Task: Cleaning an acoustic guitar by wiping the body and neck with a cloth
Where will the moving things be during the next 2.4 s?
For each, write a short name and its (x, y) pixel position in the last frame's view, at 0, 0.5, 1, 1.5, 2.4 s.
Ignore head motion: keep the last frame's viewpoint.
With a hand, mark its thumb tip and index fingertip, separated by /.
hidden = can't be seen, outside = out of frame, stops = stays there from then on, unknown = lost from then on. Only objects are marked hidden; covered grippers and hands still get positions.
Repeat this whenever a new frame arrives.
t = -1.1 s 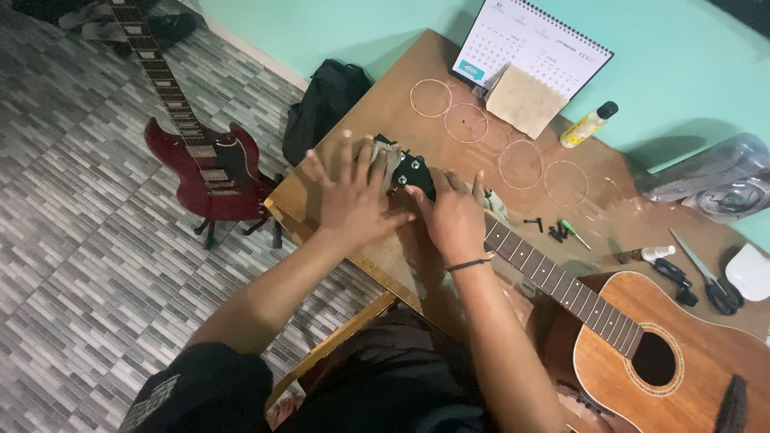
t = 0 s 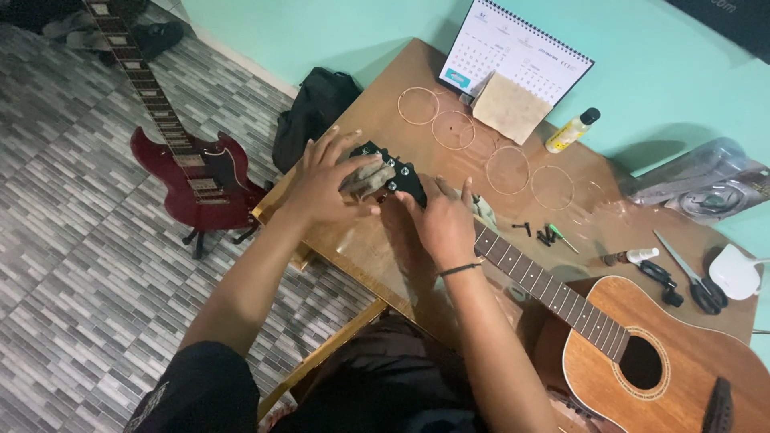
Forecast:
small grey-beige cleaning cloth: (367, 179) (362, 179) (416, 200) (539, 274) (542, 287)
left hand: (382, 214)/(380, 160) (379, 212)/(371, 161) (409, 207)/(411, 197) (531, 259)/(541, 233) (532, 272)/(541, 254)
right hand: (399, 190)/(420, 178) (397, 192)/(420, 179) (427, 211)/(432, 181) (557, 286)/(569, 259) (563, 299)/(568, 291)

